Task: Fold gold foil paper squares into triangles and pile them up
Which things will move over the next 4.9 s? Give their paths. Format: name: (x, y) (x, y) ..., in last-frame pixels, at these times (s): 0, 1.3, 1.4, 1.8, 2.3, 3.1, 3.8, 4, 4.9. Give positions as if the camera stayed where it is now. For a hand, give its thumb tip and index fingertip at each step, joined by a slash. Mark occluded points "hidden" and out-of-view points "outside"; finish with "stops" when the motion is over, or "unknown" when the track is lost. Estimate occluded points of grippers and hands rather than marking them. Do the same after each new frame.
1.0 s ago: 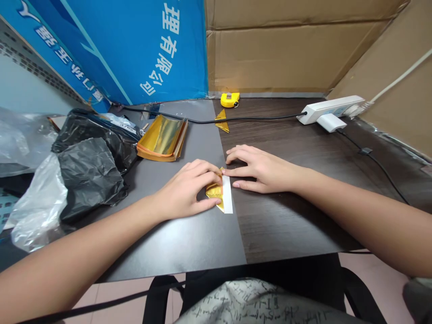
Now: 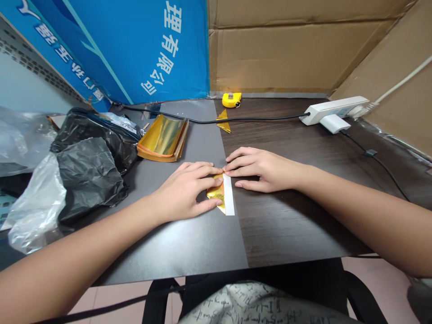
gold foil paper triangle: (221, 193) (228, 246) (224, 238) (217, 205) stops
left hand: (222, 202)/(222, 184) (233, 259)/(229, 233) (230, 248)/(226, 223) (223, 220)/(218, 197) (222, 221)/(219, 198) (223, 221)/(219, 199) (222, 220)/(218, 200) stops
right hand: (237, 185)/(225, 179) (239, 265)/(264, 272) (234, 253)/(254, 255) (229, 224)/(227, 222) (229, 225)/(230, 225) (228, 222)/(231, 224) stops

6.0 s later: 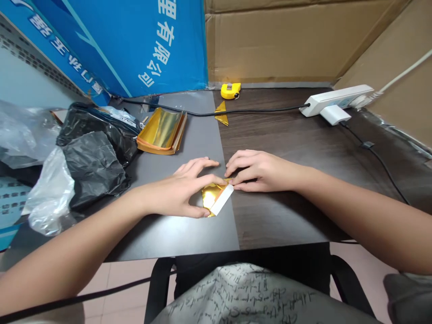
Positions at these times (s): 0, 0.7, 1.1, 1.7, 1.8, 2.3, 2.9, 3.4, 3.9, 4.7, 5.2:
gold foil paper triangle: (217, 196) (227, 206) (229, 232) (225, 221) (224, 221) (223, 222) (224, 222) (219, 222) (217, 225) (217, 195) (212, 128)
left hand: (207, 212)/(225, 185) (215, 246)/(211, 225) (210, 250)/(210, 251) (206, 233)/(204, 235) (205, 232)/(203, 236) (205, 229)/(202, 235) (206, 229)/(200, 238) (207, 230)/(200, 236) (189, 240)/(198, 236) (196, 195)/(200, 204) (213, 128)/(209, 127)
right hand: (235, 187)/(232, 188) (254, 236)/(246, 219) (253, 245)/(252, 243) (248, 226)/(249, 230) (247, 225)/(249, 229) (244, 222)/(250, 228) (248, 219)/(255, 226) (231, 248)/(223, 221) (232, 246)/(224, 223) (236, 192)/(234, 195) (221, 124)/(220, 133)

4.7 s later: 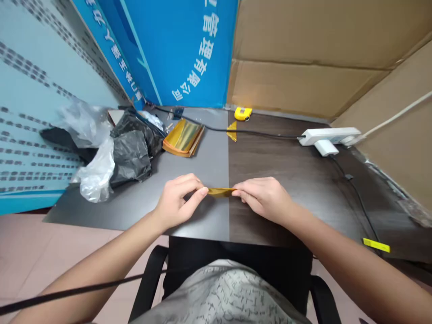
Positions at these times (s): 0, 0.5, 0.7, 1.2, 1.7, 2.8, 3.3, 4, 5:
gold foil paper triangle: (220, 192) (224, 142) (226, 132) (229, 127) (231, 130) stops
left hand: (206, 188)/(207, 197) (225, 143)/(222, 141) (230, 134)/(228, 130) (226, 130)/(227, 130) (227, 140)/(231, 140) (228, 136)/(234, 134) stops
right hand: (234, 192)/(233, 195) (231, 141)/(229, 147) (230, 132)/(230, 136) (232, 132)/(230, 127) (232, 137)/(229, 130) (235, 129)/(232, 129) stops

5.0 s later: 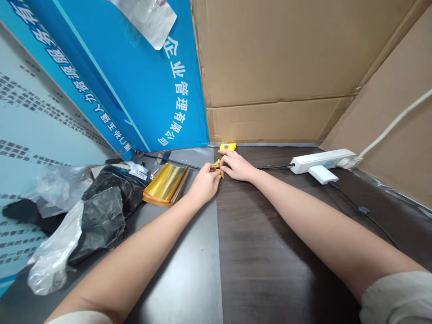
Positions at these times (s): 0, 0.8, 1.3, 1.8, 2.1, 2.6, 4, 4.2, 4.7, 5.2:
gold foil sheet with white back: (165, 183) (165, 183) (170, 174) (183, 169) (198, 196) (210, 209) (206, 214) (205, 210) (208, 220) (216, 207)
left hand: (218, 176)/(222, 175) (205, 172)/(203, 165) (176, 181)/(176, 182) (176, 171)/(174, 173) (188, 188)/(184, 189) (200, 201)/(199, 184) (198, 211)/(207, 207) (194, 209)/(202, 207) (199, 223)/(205, 230) (199, 208)/(208, 200)
right hand: (221, 167)/(221, 168) (219, 167)/(220, 169) (220, 165)/(220, 168) (199, 170)/(199, 157) (209, 187)/(211, 175) (221, 204)/(223, 194) (228, 210)/(224, 188) (226, 213)/(227, 180) (225, 218)/(218, 193) (228, 214)/(224, 208)

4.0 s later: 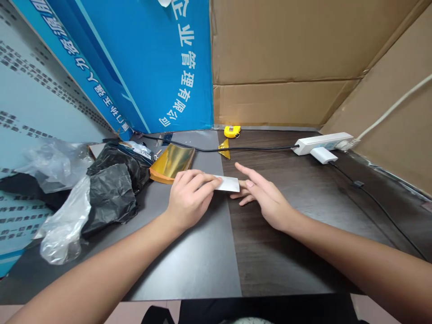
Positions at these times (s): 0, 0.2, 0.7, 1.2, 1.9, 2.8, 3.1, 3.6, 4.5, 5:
gold foil sheet with white back: (223, 184) (222, 181) (231, 185) (235, 176) (229, 169) (228, 200) (226, 205) (225, 208) (223, 211) (223, 212)
left hand: (211, 184)/(221, 180) (208, 182)/(217, 179) (215, 193)/(227, 195) (212, 181)/(221, 174) (222, 191)/(222, 188) (231, 194)/(224, 186) (231, 191)/(216, 200) (228, 188)/(217, 201) stops
right hand: (242, 182)/(233, 165) (238, 186)/(235, 158) (240, 189)/(230, 168) (242, 185)/(237, 181) (241, 184)/(237, 182) (233, 195)/(231, 175) (231, 202)/(224, 181) (230, 204)/(221, 180) (229, 189)/(230, 194) (228, 191)/(233, 197)

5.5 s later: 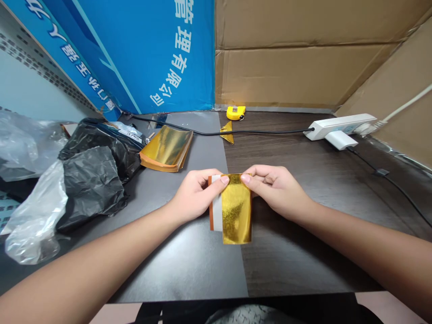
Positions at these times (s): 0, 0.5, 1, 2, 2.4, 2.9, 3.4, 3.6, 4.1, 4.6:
gold foil sheet with white back: (232, 207) (230, 203) (227, 192) (218, 197) (219, 199) (220, 202) (219, 201) (217, 201) (223, 199) (225, 194)
left hand: (234, 179)/(223, 194) (231, 175)/(222, 190) (224, 167)/(218, 180) (217, 175)/(213, 176) (221, 191)/(220, 188) (218, 207)/(218, 190) (215, 217)/(222, 187) (209, 210)/(225, 188) (214, 204)/(213, 192) (212, 202)/(207, 197)
right hand: (237, 176)/(239, 188) (238, 176)/(240, 193) (229, 191)/(244, 200) (227, 207)/(220, 182) (229, 214)/(223, 178) (229, 226)/(221, 186) (235, 224)/(219, 197) (234, 222)/(221, 201) (235, 205)/(231, 197) (236, 200)/(237, 186)

